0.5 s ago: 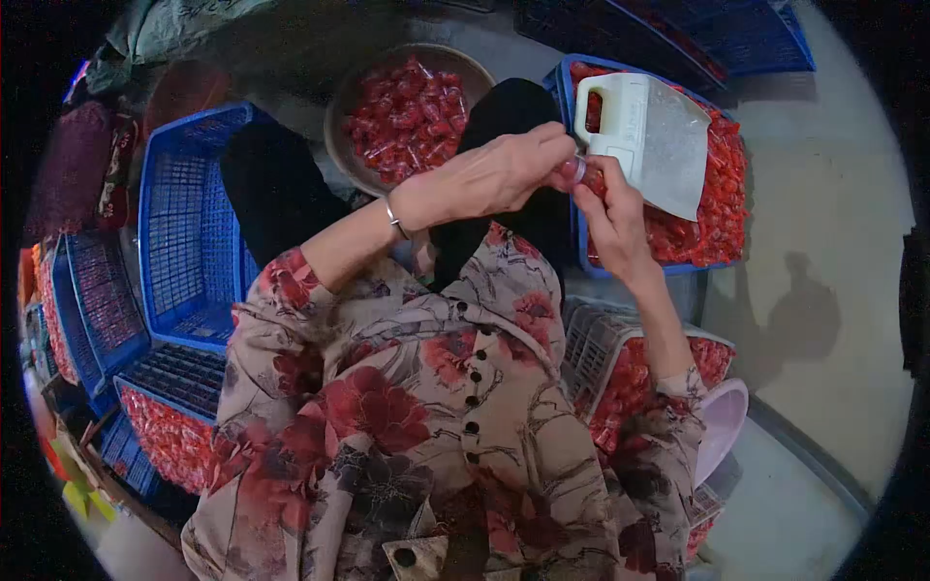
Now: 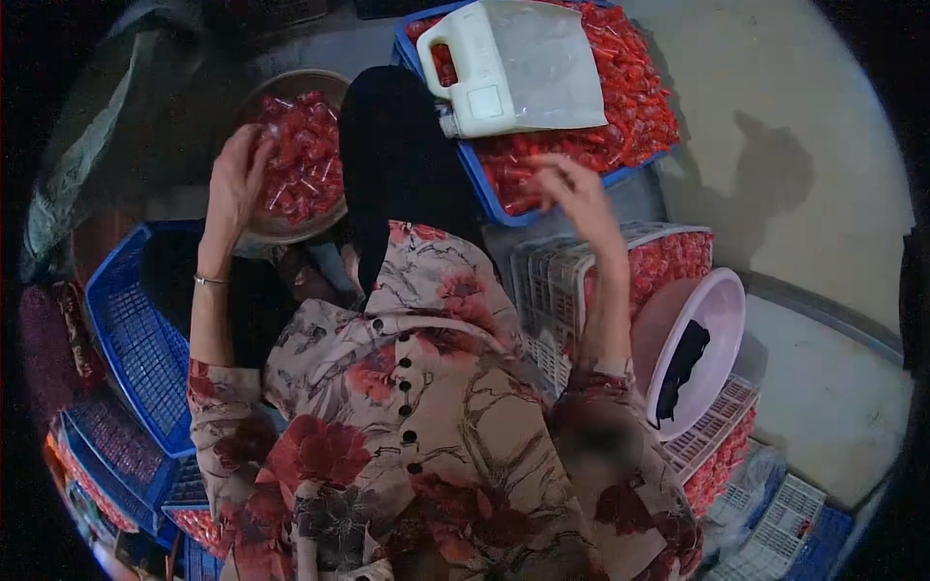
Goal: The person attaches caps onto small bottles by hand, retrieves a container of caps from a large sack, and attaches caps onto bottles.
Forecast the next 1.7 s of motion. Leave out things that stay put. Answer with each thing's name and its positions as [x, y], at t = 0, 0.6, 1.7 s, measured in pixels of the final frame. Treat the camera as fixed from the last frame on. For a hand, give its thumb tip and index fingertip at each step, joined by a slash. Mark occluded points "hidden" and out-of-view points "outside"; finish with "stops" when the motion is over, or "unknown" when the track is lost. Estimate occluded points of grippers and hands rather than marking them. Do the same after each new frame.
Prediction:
left hand: [267, 145]/[264, 121] [562, 97]/[565, 87] [505, 92]/[511, 115]
right hand: [539, 175]/[533, 157] [618, 160]/[634, 143] [532, 129]/[536, 94]

